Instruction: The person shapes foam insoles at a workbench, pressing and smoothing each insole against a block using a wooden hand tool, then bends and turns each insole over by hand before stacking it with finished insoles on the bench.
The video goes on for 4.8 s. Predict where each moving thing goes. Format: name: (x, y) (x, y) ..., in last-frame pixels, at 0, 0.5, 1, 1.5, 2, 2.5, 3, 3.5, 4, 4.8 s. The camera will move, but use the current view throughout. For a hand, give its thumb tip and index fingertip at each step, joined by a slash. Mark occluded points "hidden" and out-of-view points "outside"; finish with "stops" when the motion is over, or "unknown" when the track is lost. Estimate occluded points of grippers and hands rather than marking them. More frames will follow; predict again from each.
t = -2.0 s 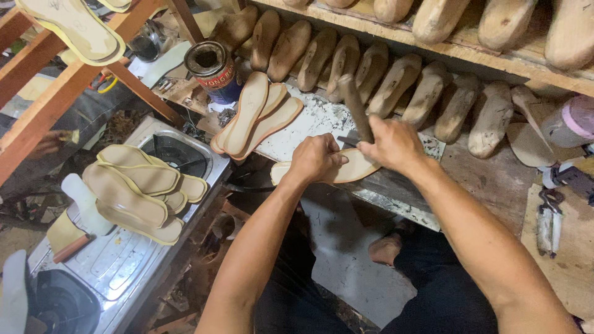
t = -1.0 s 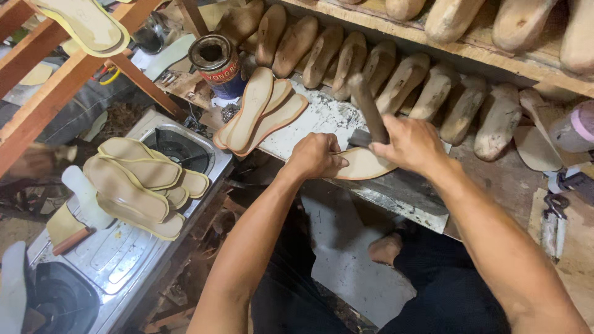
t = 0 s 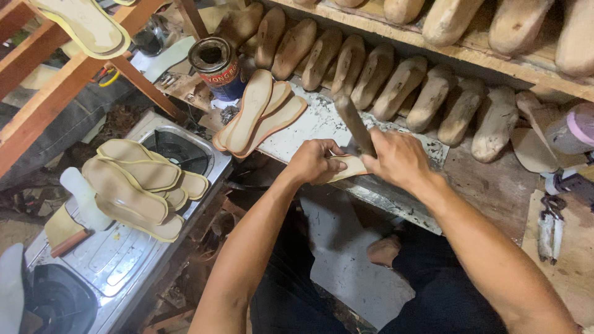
wooden-handled hammer: (356, 128) (355, 142) (361, 128) (368, 126) (371, 121) (370, 122) (367, 115) (363, 117) (368, 119) (358, 109)
beige insole with orange trim: (355, 165) (365, 157) (377, 157) (381, 157) (386, 163) (389, 171) (385, 188) (385, 196) (370, 208) (333, 208)
left hand: (343, 167)/(341, 161) (334, 166)/(322, 160) (345, 161)/(338, 155) (347, 161)/(333, 154) (348, 160)/(337, 155) (346, 159)/(337, 153) (346, 157)/(340, 154) (347, 157)/(335, 154) (348, 156)/(334, 150) (348, 156)/(342, 154)
right hand: (364, 159)/(375, 141) (364, 170)/(371, 148) (367, 161)/(379, 142) (371, 163)/(385, 149) (371, 159)/(385, 145) (369, 161)/(383, 147) (368, 156)/(382, 143) (369, 160)/(379, 140) (371, 160)/(385, 143) (359, 151)/(369, 136)

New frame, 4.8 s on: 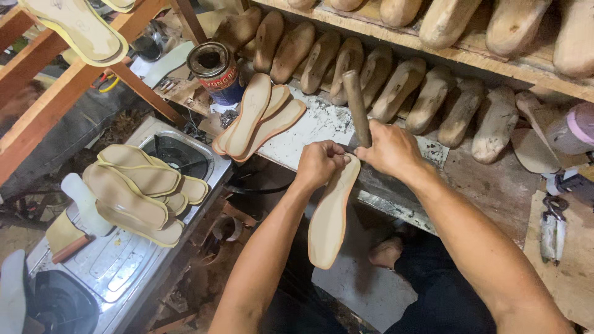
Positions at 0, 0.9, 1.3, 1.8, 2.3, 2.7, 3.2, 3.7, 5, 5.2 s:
wooden-handled hammer: (357, 111) (354, 116) (357, 115) (366, 126) (364, 127) (391, 113) (383, 132) (373, 129) (394, 104) (381, 108)
beige insole with orange trim: (333, 211) (320, 192) (308, 185) (308, 179) (315, 173) (327, 170) (335, 167) (340, 170) (349, 196) (351, 199)
left hand: (348, 158)/(341, 157) (348, 162)/(343, 155) (351, 162)/(343, 157) (343, 174)/(328, 160) (356, 169)/(336, 155) (344, 166)/(339, 156) (344, 165)/(331, 150) (346, 163)/(338, 156) (347, 188)/(337, 169) (347, 190)/(337, 170)
right hand: (358, 153)/(368, 138) (357, 157)/(370, 139) (361, 154)/(373, 137) (368, 164)/(377, 146) (367, 161)/(374, 139) (380, 154)/(392, 133) (382, 166)/(393, 146) (378, 159)/(391, 139) (372, 139)/(393, 126) (373, 151)/(390, 139)

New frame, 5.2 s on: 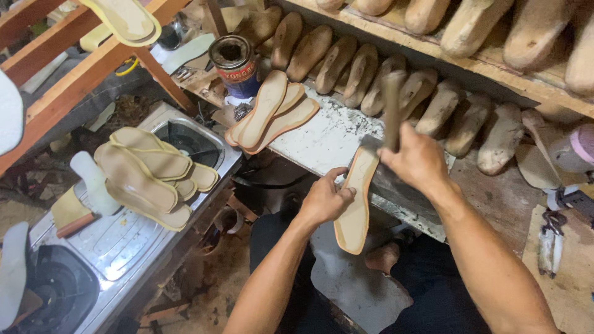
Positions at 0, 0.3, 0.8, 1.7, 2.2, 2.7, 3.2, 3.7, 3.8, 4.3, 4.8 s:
wooden-handled hammer: (392, 114) (419, 114) (403, 145) (406, 146) (432, 152) (431, 153) (439, 156) (444, 156) (445, 157) (439, 163) (439, 163)
beige insole with orange trim: (355, 199) (358, 201) (368, 202) (329, 177) (342, 209) (267, 111) stops
beige insole with orange backing: (135, 178) (135, 178) (135, 178) (135, 178) (135, 178) (135, 178) (135, 178) (140, 178) (140, 178) (107, 199) (364, 225)
left hand: (352, 191)/(343, 171) (353, 195)/(341, 172) (359, 197)/(353, 183) (334, 183)/(332, 180) (298, 220)/(305, 213) (227, 149)/(215, 135) (161, 218)/(149, 212) (195, 180)/(142, 174) (195, 192)/(151, 177) (132, 237)/(117, 217) (353, 285)/(336, 249)
right hand: (381, 155)/(397, 144) (386, 146)/(406, 142) (385, 169)/(400, 169) (389, 173)/(413, 162) (398, 178)/(422, 182) (398, 180)/(418, 178) (410, 177)/(427, 169) (430, 181)/(460, 164) (432, 181)/(460, 163) (371, 219)/(374, 204) (352, 233)/(351, 232)

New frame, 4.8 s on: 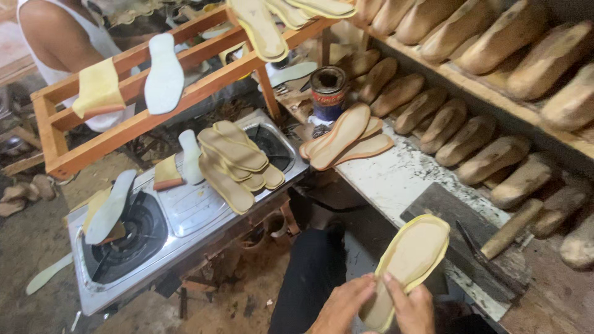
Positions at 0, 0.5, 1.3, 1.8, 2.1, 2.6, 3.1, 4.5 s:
beige insole with orange backing: (405, 269) (378, 294) (367, 271) (374, 289) (378, 285) (382, 288) (382, 298) (389, 312)
left hand: (375, 328)/(368, 283) (371, 300)/(367, 293) (349, 271)/(354, 261) (359, 284)/(367, 272) (364, 284)/(368, 270) (370, 287)/(373, 276) (366, 288)/(374, 285) (368, 283)/(375, 265)
right hand: (387, 277)/(386, 276) (363, 304)/(372, 301) (390, 293)/(378, 292) (377, 304)/(374, 304) (388, 297)/(382, 293) (383, 298)/(386, 288) stops

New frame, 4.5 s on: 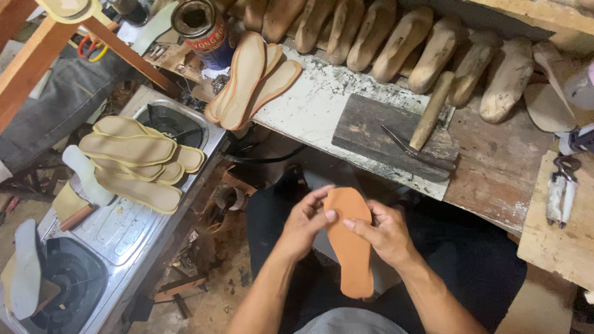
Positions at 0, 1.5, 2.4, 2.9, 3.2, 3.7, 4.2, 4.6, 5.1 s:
beige insole with orange backing: (351, 241) (357, 236) (333, 255) (338, 251) (342, 252) (344, 251) (344, 250) (346, 250) (353, 198)
left hand: (333, 216)/(335, 197) (340, 232)/(337, 216) (339, 219)/(341, 226) (332, 203)/(335, 209) (329, 198)/(336, 203) (326, 195)/(335, 200) (330, 198)/(337, 202) (338, 205)/(343, 208) (352, 221)/(355, 205)
right hand: (348, 222)/(349, 215) (359, 222)/(362, 214) (364, 209)/(359, 212) (361, 206)/(358, 204) (368, 204)/(360, 204) (365, 209)/(358, 209) (364, 206)/(357, 209) (369, 195)/(364, 197) (369, 198)/(370, 192)

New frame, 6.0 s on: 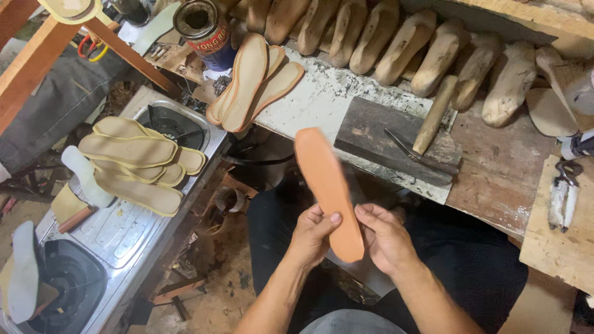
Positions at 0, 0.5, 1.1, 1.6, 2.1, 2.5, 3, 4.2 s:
beige insole with orange backing: (329, 195) (314, 190) (306, 190) (361, 207) (350, 241) (355, 243) (350, 250) (364, 262)
left hand: (338, 216)/(342, 204) (327, 205)/(332, 195) (324, 209)/(326, 199) (348, 238)/(344, 210) (358, 236)/(355, 228) (352, 243)/(355, 235) (352, 238)/(351, 226) (353, 228)/(352, 218)
right hand: (362, 209)/(357, 212) (362, 220)/(357, 220) (365, 214)/(357, 215) (370, 217)/(380, 208) (380, 221)/(370, 214) (365, 246)/(368, 239) (367, 236)/(367, 226) (362, 219)/(366, 212)

